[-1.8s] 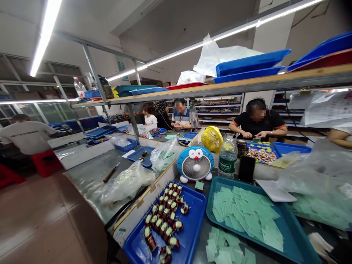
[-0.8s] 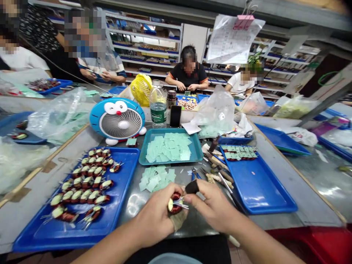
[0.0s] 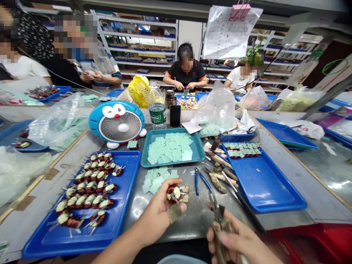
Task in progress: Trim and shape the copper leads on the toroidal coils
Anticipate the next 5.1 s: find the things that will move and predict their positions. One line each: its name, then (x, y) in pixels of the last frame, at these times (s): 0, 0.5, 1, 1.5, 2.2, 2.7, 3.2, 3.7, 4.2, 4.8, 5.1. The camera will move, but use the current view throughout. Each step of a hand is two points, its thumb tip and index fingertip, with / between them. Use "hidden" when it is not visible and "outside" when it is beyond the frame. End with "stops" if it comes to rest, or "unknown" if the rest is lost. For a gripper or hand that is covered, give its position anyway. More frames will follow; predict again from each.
copper-wound toroidal coil: (174, 194) (174, 206) (173, 206) (177, 217) (169, 199) (168, 211) (170, 213) (169, 208) (166, 208) stops
pliers with wrapped handles: (217, 216) (197, 208) (216, 210) (205, 210) (218, 197) (194, 209) (193, 209) (193, 204) (194, 210) (192, 206) (190, 206)
left hand: (186, 203)/(181, 183) (184, 216)/(178, 192) (179, 218)/(176, 193) (177, 221)/(183, 202) (173, 208)/(176, 194) (160, 203)/(175, 214) (163, 211)/(177, 212) (165, 205)/(176, 210) (165, 216)/(170, 205) (171, 218)/(176, 205) (171, 215)/(173, 199)
right hand: (221, 224)/(208, 209) (205, 225)/(204, 227) (209, 219)/(205, 205) (191, 213)/(188, 210) (212, 197)/(206, 201) (199, 223)/(198, 223) (197, 222)/(193, 221) (207, 210)/(201, 211) (197, 222)/(197, 226) (205, 217)/(200, 221) (198, 219)/(195, 221)

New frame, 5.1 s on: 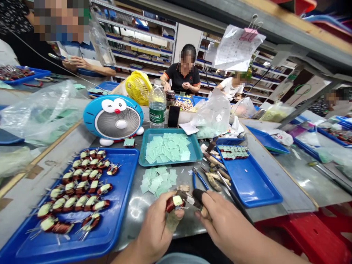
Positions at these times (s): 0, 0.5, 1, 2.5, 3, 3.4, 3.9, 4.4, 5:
copper-wound toroidal coil: (174, 203) (170, 207) (170, 208) (169, 212) (169, 203) (178, 216) (181, 216) (178, 219) (181, 217)
pliers with wrapped handles: (195, 203) (196, 201) (193, 205) (200, 208) (200, 204) (199, 213) (203, 212) (202, 210) (199, 212)
left hand: (181, 212)/(181, 197) (173, 212)/(175, 203) (170, 215)/(177, 210) (171, 219)/(179, 216) (160, 205)/(173, 192) (181, 231)/(177, 211) (183, 219)/(186, 218) (171, 210)/(185, 219) (175, 215)/(186, 215)
right hand: (203, 215)/(201, 217) (206, 208)/(204, 210) (205, 211)/(202, 214) (204, 212)/(200, 209) (200, 215)/(204, 221) (206, 227)/(204, 226) (218, 216)/(216, 223) (211, 213)/(208, 215) (213, 217)/(206, 217)

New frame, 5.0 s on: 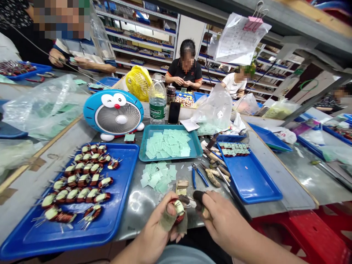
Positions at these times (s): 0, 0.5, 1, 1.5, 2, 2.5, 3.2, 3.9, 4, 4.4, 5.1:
copper-wound toroidal coil: (177, 210) (174, 209) (176, 208) (175, 205) (174, 222) (180, 228) (180, 214) (173, 225) (174, 227) (172, 218) (142, 200)
pliers with wrapped handles: (196, 205) (196, 208) (198, 204) (197, 200) (203, 212) (205, 213) (204, 212) (206, 209) (203, 211) (201, 213) (171, 174)
left hand: (171, 207)/(182, 208) (177, 219)/(176, 203) (181, 217)/(183, 202) (180, 215)/(182, 198) (176, 228)/(187, 227) (181, 235)/(191, 240) (188, 225)/(187, 222) (175, 233)/(185, 233) (176, 236)/(186, 236) (176, 227)/(179, 226) (145, 200)/(150, 196)
right hand: (210, 211)/(203, 211) (199, 221)/(197, 217) (211, 212)/(205, 213) (214, 207)/(207, 210) (214, 207)/(210, 210) (214, 211)/(197, 199) (212, 219)/(200, 207) (213, 210)/(196, 194) (213, 210)/(197, 199) (206, 214)/(194, 201) (173, 176)/(174, 173)

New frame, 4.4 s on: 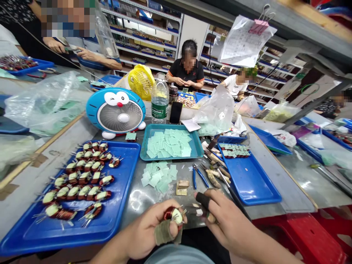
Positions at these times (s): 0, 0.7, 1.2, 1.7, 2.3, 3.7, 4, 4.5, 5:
copper-wound toroidal coil: (174, 216) (144, 199) (158, 187) (175, 186) (185, 200) (193, 203) (198, 207) (205, 214) (204, 213)
pliers with wrapped handles: (202, 213) (172, 173) (182, 171) (209, 185) (220, 191) (228, 198) (234, 204) (242, 212) (243, 219)
small green square plate: hidden hidden hidden (195, 188) (202, 196) (205, 201) (208, 201) (212, 204) (212, 205)
left hand: (179, 226)/(181, 225) (147, 198)/(152, 195) (158, 189)/(166, 182) (174, 188)/(179, 176) (191, 211)/(194, 196) (195, 214)/(199, 200) (200, 215)/(208, 201) (211, 224)/(213, 211) (208, 222)/(213, 212)
right hand: (207, 214)/(195, 201) (174, 176)/(175, 173) (174, 178)/(175, 181) (199, 191)/(193, 180) (204, 206)/(199, 188) (211, 206)/(204, 192) (211, 210)/(210, 193) (215, 217)/(215, 200) (214, 218)/(213, 201)

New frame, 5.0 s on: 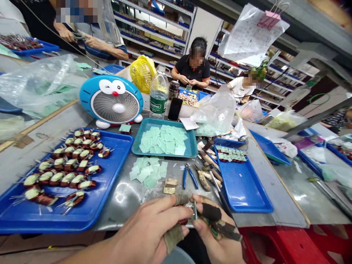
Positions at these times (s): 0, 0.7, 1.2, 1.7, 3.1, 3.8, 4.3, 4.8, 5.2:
copper-wound toroidal coil: (183, 218) (181, 207) (187, 212) (185, 214) (184, 219) (180, 207) (182, 218) (179, 217) (177, 216)
pliers with wrapped handles: (225, 230) (227, 219) (233, 226) (232, 230) (223, 218) (218, 213) (211, 222) (214, 219) (210, 217)
small green square plate: (195, 210) (196, 209) (199, 208) (199, 211) (199, 220) (196, 214) (192, 216) stops
left hand: (186, 229)/(193, 218) (183, 221)/(196, 212) (189, 222)/(196, 211) (185, 220)/(198, 208) (190, 233)/(198, 217) (189, 227)/(194, 222) (185, 230)/(193, 223) (182, 232)/(191, 209) (180, 234)/(189, 216)
right hand: (196, 224)/(196, 206) (198, 220)/(203, 201) (200, 221)/(207, 203) (199, 225)/(201, 208) (200, 230)/(198, 206) (198, 223)/(193, 203) (195, 230)/(190, 209) (192, 226)/(194, 198) (190, 230)/(186, 207)

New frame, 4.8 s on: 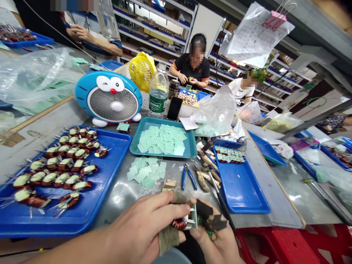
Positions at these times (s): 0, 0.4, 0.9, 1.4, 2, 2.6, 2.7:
copper-wound toroidal coil: (179, 221) (178, 221) (176, 221) (173, 219) (172, 218) (167, 215) (167, 216)
pliers with wrapped handles: (215, 223) (210, 220) (209, 223) (202, 213) (201, 219) (196, 217) (197, 214)
small green square plate: (193, 218) (192, 219) (191, 219) (187, 216) (185, 217) (182, 218) (182, 217)
left hand: (183, 238)/(192, 213) (181, 240)/(190, 221) (180, 238)/(189, 219) (177, 237)/(186, 219) (173, 241)/(182, 234) (171, 241)/(182, 230) (170, 240)/(182, 225)
right hand: (192, 230)/(194, 201) (190, 235)/(186, 210) (190, 233)/(188, 206) (190, 228)/(182, 208) (184, 233)/(179, 212) (181, 233)/(175, 212) (181, 228)/(174, 211)

